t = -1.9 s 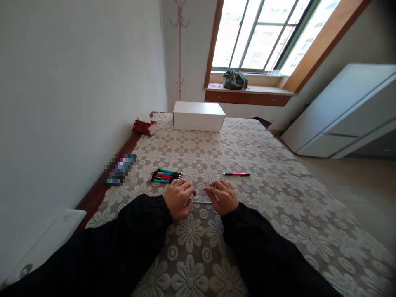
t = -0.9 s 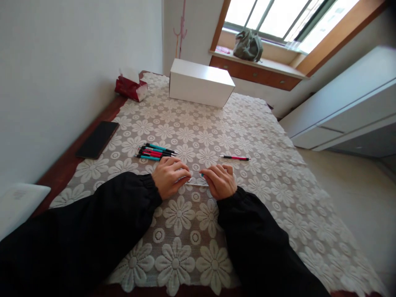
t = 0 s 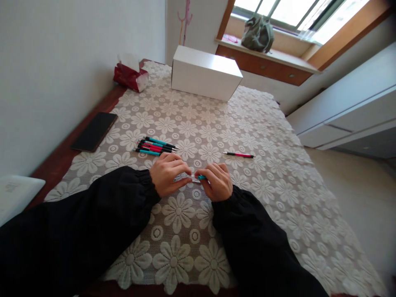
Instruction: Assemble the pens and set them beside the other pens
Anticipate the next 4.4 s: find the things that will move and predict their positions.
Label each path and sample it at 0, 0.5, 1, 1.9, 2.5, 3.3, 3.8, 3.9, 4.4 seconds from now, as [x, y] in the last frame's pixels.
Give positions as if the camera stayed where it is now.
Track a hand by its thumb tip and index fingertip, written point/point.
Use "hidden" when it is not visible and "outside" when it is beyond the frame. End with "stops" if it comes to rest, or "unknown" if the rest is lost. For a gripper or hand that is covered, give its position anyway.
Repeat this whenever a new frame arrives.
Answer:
teal pen barrel: [202, 177] [201, 174] [197, 177] [212, 176] [203, 176] hidden hidden hidden hidden
left hand: [192, 179]/[189, 175] [190, 176]/[188, 176] [191, 178]/[188, 178] [177, 170]/[184, 171] [172, 178]/[173, 178] [176, 178]/[174, 179] [181, 180]/[181, 182] stops
right hand: [199, 174]/[195, 177] [196, 179]/[194, 170] [196, 179]/[193, 177] [213, 171]/[213, 164] [199, 177]/[196, 174] [194, 180]/[194, 182] stops

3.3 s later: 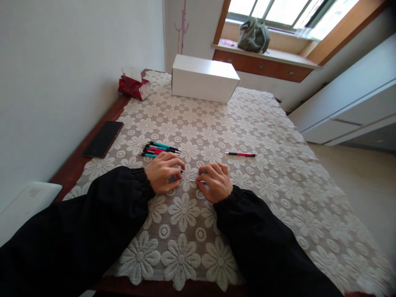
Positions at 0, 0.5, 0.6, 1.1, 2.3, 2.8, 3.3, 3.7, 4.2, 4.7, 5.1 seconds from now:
teal pen barrel: hidden hidden hidden hidden [207, 171] [208, 170] [209, 170] [200, 175] [198, 176] [198, 176] [202, 173]
thin white pen refill: [195, 181] [195, 181] [195, 181] [195, 181] [200, 180] [195, 174] stops
left hand: [180, 179]/[179, 180] [186, 181]/[185, 183] [186, 180]/[185, 182] [186, 180]/[185, 181] [188, 180]/[186, 181] [183, 176]/[181, 177] [182, 174]/[180, 176] [186, 176]/[184, 177] [186, 176]/[185, 177] [186, 176]/[185, 177] [186, 174]/[186, 173]
right hand: [197, 180]/[198, 183] [197, 180]/[197, 182] [198, 179]/[198, 182] [198, 180]/[197, 183] [214, 169]/[206, 166] [212, 170]/[207, 169] [213, 170]/[208, 169] [204, 177]/[197, 175] [204, 178]/[196, 176] [204, 178]/[196, 176] [206, 174]/[199, 173]

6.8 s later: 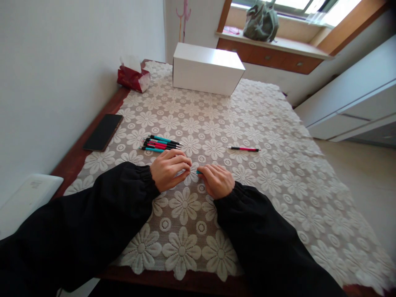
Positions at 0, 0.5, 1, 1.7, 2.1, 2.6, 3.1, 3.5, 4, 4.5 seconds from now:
black pen grip section: hidden [180, 165] [180, 166] [183, 168] [184, 168] [187, 170] stops
left hand: [190, 172]/[189, 172] [191, 172]/[190, 164] [178, 168]/[184, 159] [181, 171]/[187, 165] [182, 171]/[188, 167] [190, 173]/[190, 169] stops

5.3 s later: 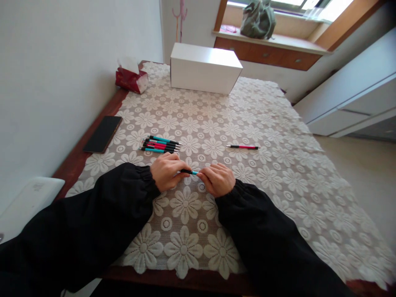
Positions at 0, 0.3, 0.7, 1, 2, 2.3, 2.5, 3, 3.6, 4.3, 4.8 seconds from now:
teal pen barrel: [196, 172] [195, 172] [197, 171] [196, 171] [201, 164] [200, 164] [201, 165] [246, 150] [242, 150] [249, 152] [249, 152]
black pen grip section: [186, 171] [187, 171] [185, 170] [187, 170] [183, 165] [183, 164] [188, 166] [233, 150] stops
teal pen barrel: [153, 150] [153, 150] [153, 150] [153, 150] [153, 150] [153, 150] [153, 150] [153, 150] [162, 151] [165, 159] [196, 175]
black pen grip section: [170, 151] [170, 151] hidden hidden hidden hidden hidden hidden [170, 152] [176, 158] [173, 161]
left hand: [190, 175]/[190, 171] [191, 174]/[186, 174] [191, 174]/[188, 170] [191, 174]/[186, 172] [188, 168]/[186, 164] [188, 168]/[185, 164] [190, 170]/[187, 163] [185, 164]/[186, 162] [159, 158]/[164, 151] [169, 158]/[173, 155] [182, 167]/[177, 163]
right hand: [197, 173]/[201, 179] [197, 174]/[198, 174] [197, 173]/[199, 174] [197, 173]/[200, 174] [201, 173]/[206, 150] [199, 174]/[199, 156] [209, 164]/[205, 163] [246, 153]/[246, 144] [245, 152]/[242, 143] [216, 163]/[210, 163] [198, 187]/[189, 172]

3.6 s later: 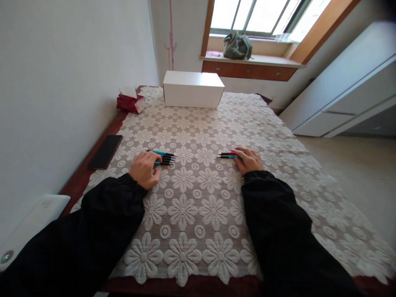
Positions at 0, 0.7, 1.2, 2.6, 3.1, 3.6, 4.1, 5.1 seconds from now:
teal pen barrel: [157, 163] [159, 168] [182, 178] [185, 188] [185, 185] [187, 186] [187, 185] [194, 180]
black pen grip section: [166, 163] [171, 168] [167, 170] [179, 188] [179, 185] [181, 186] [181, 186] [179, 183]
left hand: [157, 169]/[161, 163] [164, 169]/[168, 166] [175, 175]/[172, 173] [178, 186]/[175, 192] [181, 188]/[178, 189] [180, 186]/[178, 188] [181, 187]/[177, 191] [179, 185]/[182, 183]
right hand: [235, 158]/[231, 151] [206, 170]/[201, 170] [192, 192]/[183, 180] [187, 191]/[194, 193] [189, 187]/[190, 188] [189, 189]/[188, 186] [189, 187]/[188, 187] [193, 182]/[192, 181]

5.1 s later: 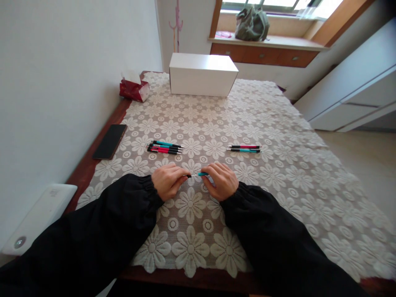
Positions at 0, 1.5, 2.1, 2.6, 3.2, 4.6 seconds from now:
teal pen barrel: [204, 174] [213, 165] [213, 165] [213, 165] [213, 165] [208, 166]
black pen grip section: [187, 176] [186, 180] [185, 179] [181, 171] stops
thin white pen refill: [194, 175] [194, 179] [194, 179] [197, 180] [193, 182] [202, 180]
left hand: [187, 178]/[190, 177] [186, 183]/[188, 181] [185, 182]/[187, 181] [180, 173]/[182, 170] [187, 183]/[187, 182] [178, 174]/[184, 173]
right hand: [202, 176]/[201, 175] [205, 182]/[193, 179] [208, 184]/[192, 178] [209, 182]/[194, 178] [207, 185]/[191, 181] [214, 168]/[207, 165]

